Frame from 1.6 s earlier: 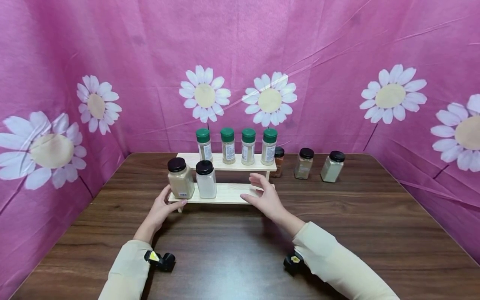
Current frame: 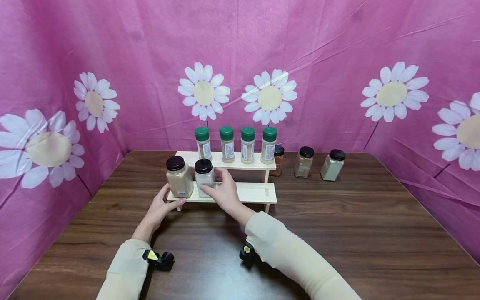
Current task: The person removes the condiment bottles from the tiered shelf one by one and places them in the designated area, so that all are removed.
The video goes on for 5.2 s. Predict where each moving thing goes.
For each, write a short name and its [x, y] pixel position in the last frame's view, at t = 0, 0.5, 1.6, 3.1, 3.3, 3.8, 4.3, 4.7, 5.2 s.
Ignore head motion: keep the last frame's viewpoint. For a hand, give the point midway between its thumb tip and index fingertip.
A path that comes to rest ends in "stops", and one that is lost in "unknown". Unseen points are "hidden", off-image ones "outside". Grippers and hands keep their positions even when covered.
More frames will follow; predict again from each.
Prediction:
black-lidded jar of white powder: [205, 179] [205, 179] [206, 179] [230, 188] [235, 189] [255, 190] [277, 187] [292, 184] [293, 177]
right hand: [210, 178] [208, 178] [205, 178] [229, 187] [235, 188] [255, 188] [280, 185] [295, 183] [297, 177]

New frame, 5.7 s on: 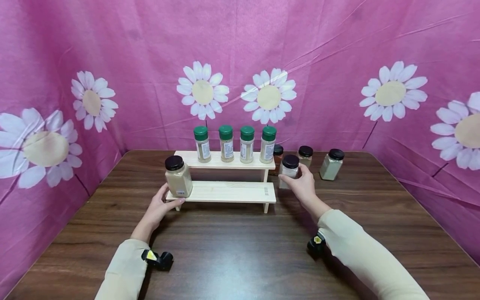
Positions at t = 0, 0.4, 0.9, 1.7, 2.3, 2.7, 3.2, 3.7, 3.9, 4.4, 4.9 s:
right hand: [292, 171] [288, 171] [285, 173] [283, 175] [282, 175] [282, 174] [283, 173] [291, 169] [293, 170] [294, 176] [290, 180]

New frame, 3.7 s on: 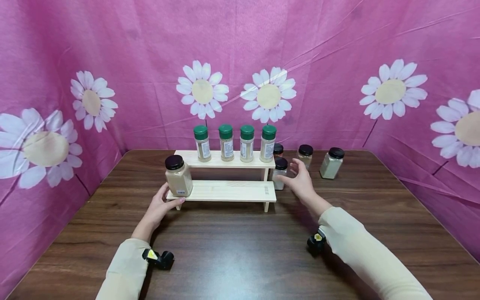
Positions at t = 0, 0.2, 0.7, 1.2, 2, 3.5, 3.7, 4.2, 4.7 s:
right hand: [291, 168] [293, 169] [294, 175] [291, 179] [259, 181] [197, 179] [192, 178] [186, 175] [180, 175]

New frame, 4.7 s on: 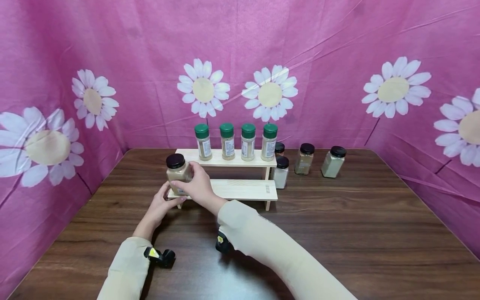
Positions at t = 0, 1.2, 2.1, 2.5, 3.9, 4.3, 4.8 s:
large black-lidded jar of tan powder: [179, 175] [179, 175] [188, 175] [194, 178] [247, 186] [262, 186] [283, 189]
right hand: [181, 173] [179, 173] [187, 174] [193, 173] [252, 181] [266, 182] [287, 186]

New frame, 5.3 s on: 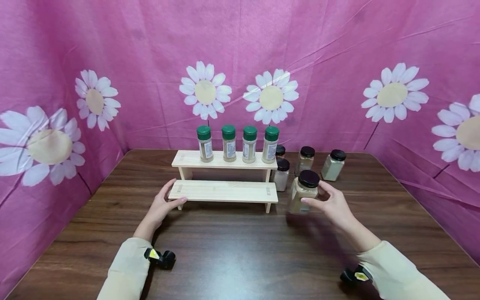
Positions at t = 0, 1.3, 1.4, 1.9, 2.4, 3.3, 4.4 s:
large black-lidded jar of tan powder: [304, 193] [313, 178] [312, 178] [310, 177] stops
right hand: [311, 192] [320, 176] [319, 176] [319, 174] [317, 175] [317, 174] [326, 160]

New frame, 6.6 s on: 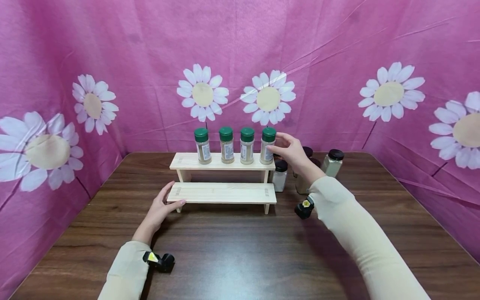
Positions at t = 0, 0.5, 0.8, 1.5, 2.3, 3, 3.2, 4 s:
green-capped spice shaker: [268, 146] [268, 146] [268, 146] [273, 144] [296, 140] [326, 140] [335, 143] [342, 163]
right hand: [274, 140] [272, 140] [272, 141] [278, 138] [301, 135] [334, 135] [342, 139] [352, 160]

